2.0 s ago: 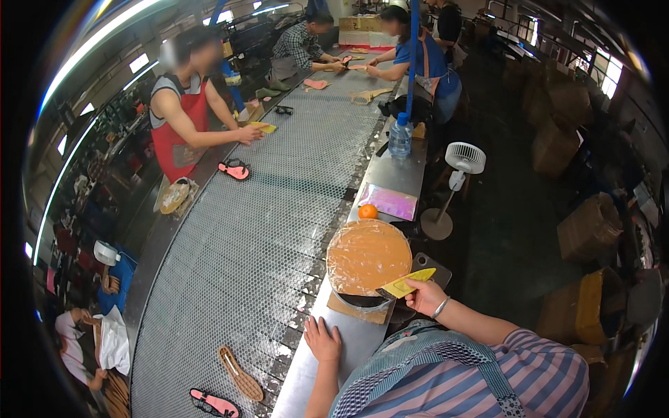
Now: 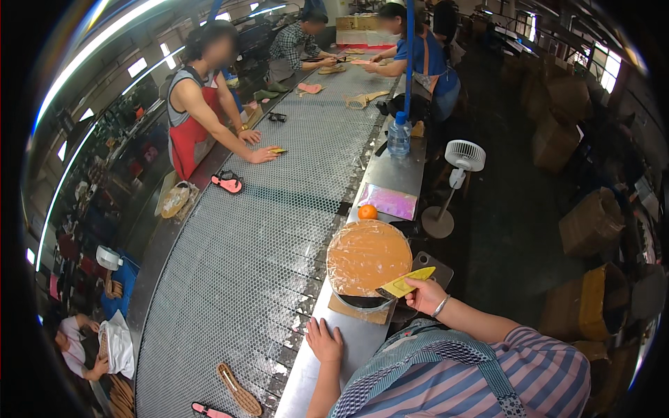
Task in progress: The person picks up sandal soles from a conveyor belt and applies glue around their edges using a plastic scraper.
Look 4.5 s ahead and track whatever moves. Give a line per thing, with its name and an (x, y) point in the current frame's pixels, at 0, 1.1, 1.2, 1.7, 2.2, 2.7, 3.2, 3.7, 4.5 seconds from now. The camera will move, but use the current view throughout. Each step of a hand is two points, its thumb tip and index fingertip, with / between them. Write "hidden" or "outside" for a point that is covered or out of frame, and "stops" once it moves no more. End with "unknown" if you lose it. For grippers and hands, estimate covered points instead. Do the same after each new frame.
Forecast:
left hand: (336, 330)/(322, 321) (337, 325)/(323, 316) (337, 326)/(323, 316) (338, 324)/(323, 315) (338, 323)/(324, 314) (333, 322)/(323, 313) (267, 165)/(258, 149) (285, 215)/(277, 209) (306, 312)/(293, 308)

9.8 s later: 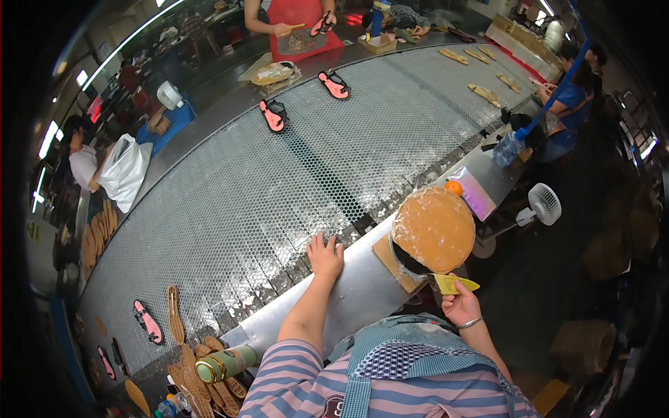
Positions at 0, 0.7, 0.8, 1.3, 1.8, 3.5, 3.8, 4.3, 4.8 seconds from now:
yellow plastic glue scraper: (453, 284) (445, 283) (445, 281) (446, 280) (448, 279) (455, 273) (458, 272) (460, 268) (463, 266)
left hand: (341, 247)/(333, 238) (338, 245)/(332, 237) (338, 245)/(331, 237) (337, 244)/(329, 239) (339, 243)/(334, 236) (346, 239)/(340, 233) (348, 238)/(343, 233) (351, 236)/(342, 236) (353, 234)/(342, 237)
right hand: (458, 281)/(451, 275) (450, 281)/(443, 274) (449, 280)/(443, 273) (450, 278)/(445, 273) (451, 278)/(445, 271) (459, 271)/(451, 266) (461, 269)/(454, 264) (465, 265)/(458, 260) (466, 264)/(460, 258)

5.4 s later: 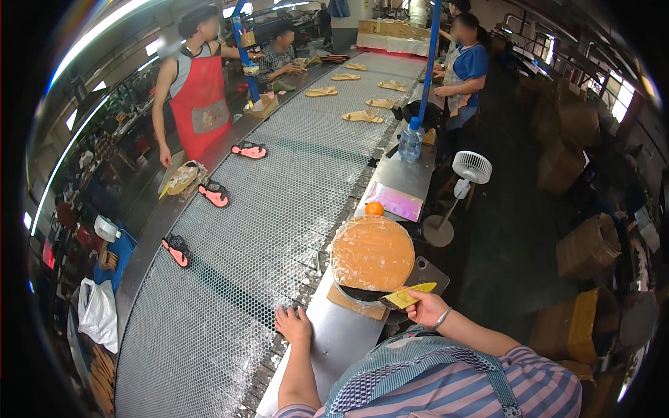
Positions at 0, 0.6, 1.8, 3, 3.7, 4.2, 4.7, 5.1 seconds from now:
yellow plastic glue scraper: (408, 295) (410, 290) hidden (415, 272) (416, 268) (418, 266) stops
left hand: (300, 310)/(291, 309) (303, 307)/(294, 303) (306, 301)/(297, 300) (310, 294)/(300, 297) (310, 291)/(302, 294) stops

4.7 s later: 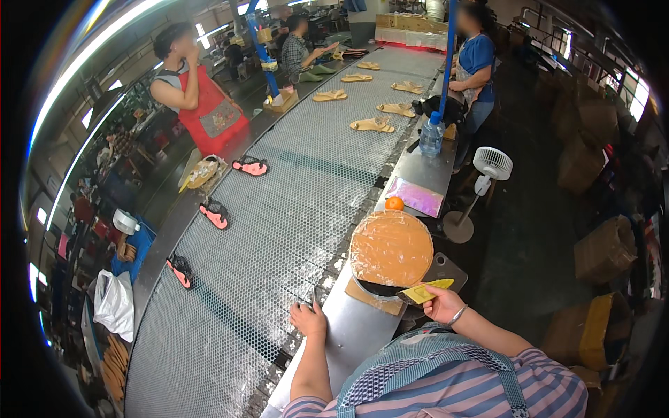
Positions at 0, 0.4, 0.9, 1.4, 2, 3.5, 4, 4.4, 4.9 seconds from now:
yellow plastic glue scraper: (424, 291) (425, 288) (426, 286) (426, 283) hidden (426, 273) (428, 271) stops
thin metal strip: (315, 296) (315, 296) (315, 296) (310, 295) (309, 291) (331, 297) (335, 294) (335, 293) (337, 287)
left hand: (315, 305)/(307, 307) (314, 303)/(307, 305) (315, 302)/(308, 303) (312, 301)/(309, 302) (305, 300)/(305, 301) (318, 295)/(324, 298) (325, 298)/(325, 293) (316, 296)/(327, 292) (321, 292)/(327, 291)

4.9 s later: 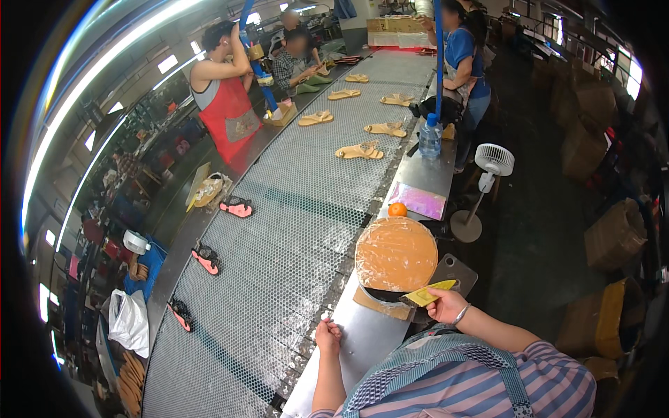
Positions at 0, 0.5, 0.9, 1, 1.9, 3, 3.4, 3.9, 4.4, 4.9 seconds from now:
yellow plastic glue scraper: (426, 293) (429, 290) (430, 288) (429, 288) (431, 282) (432, 276) (436, 275) (439, 268) (439, 268) (431, 267)
thin metal strip: (330, 326) (332, 324) (333, 322) (333, 322) (334, 318) (337, 311) (341, 309) (337, 274) (340, 286) (334, 312)
left hand: (321, 321)/(328, 319) (328, 316)/(331, 317) (328, 314)/(331, 315) (329, 314)/(331, 316) (325, 311)/(333, 310) (331, 307)/(336, 305) (334, 306)/(338, 304) (306, 278)/(328, 261) (329, 284)/(331, 275) (326, 307)/(330, 306)
right hand: (429, 289)/(422, 289) (430, 286)/(424, 288) (431, 284)/(425, 284) (431, 285)/(424, 283) (432, 279)/(427, 280) (433, 274)/(428, 273) (437, 272)/(432, 272) (441, 262)/(434, 263) (440, 262)/(432, 263) (435, 262)/(426, 263)

